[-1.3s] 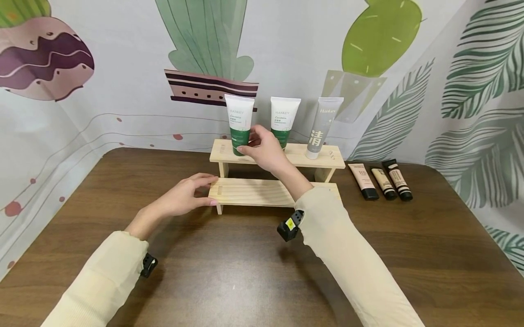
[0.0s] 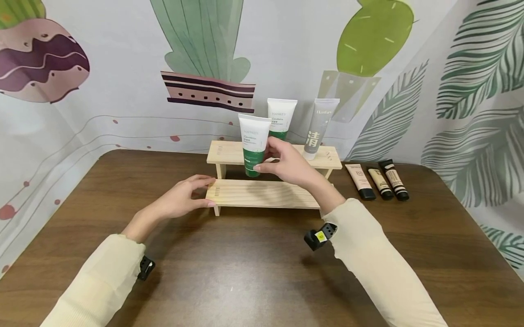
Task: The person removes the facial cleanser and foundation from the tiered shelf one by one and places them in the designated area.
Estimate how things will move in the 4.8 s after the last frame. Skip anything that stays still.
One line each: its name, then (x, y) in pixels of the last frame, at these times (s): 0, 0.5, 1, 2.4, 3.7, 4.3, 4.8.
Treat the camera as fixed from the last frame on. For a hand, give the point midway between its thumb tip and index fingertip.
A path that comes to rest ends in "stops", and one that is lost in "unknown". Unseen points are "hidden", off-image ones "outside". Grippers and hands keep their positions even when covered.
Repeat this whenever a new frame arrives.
white and green cleanser tube: (254, 144) (277, 154) (316, 163) (379, 193) (392, 218) (387, 223) (386, 226)
right hand: (256, 159) (280, 169) (317, 178) (383, 208) (401, 234) (400, 239) (400, 238)

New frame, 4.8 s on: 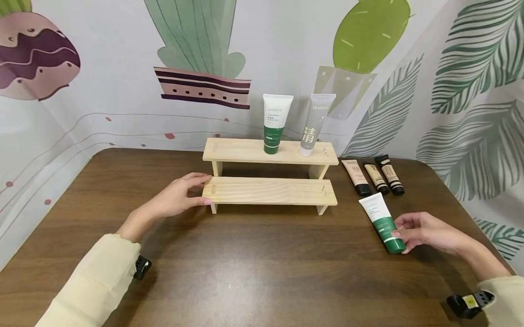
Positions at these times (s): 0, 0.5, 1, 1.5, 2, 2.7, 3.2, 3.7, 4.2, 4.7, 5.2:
right hand: (396, 233) (397, 227) (395, 225) (394, 226) (397, 224) (390, 201) (363, 192) (336, 180) (310, 170) (292, 158) (281, 147)

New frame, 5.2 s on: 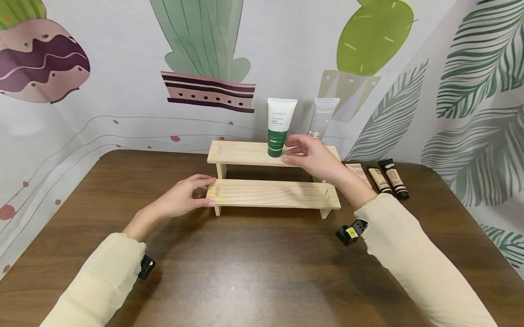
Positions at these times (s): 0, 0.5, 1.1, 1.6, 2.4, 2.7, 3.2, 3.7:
white and green cleanser tube: (279, 126) (279, 127) (279, 127) (280, 128) (286, 142) (298, 149) (338, 163) (391, 175)
right hand: (285, 150) (278, 145) (279, 143) (278, 144) (285, 157) (297, 164) (337, 179) (390, 190)

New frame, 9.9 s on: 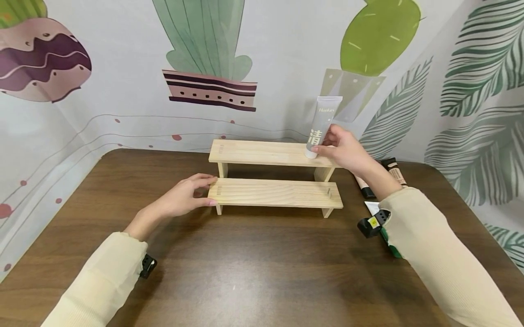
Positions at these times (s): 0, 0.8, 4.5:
gray cleanser tube with white cap: (321, 127) (339, 136) hidden
right hand: (315, 142) (331, 151) unknown

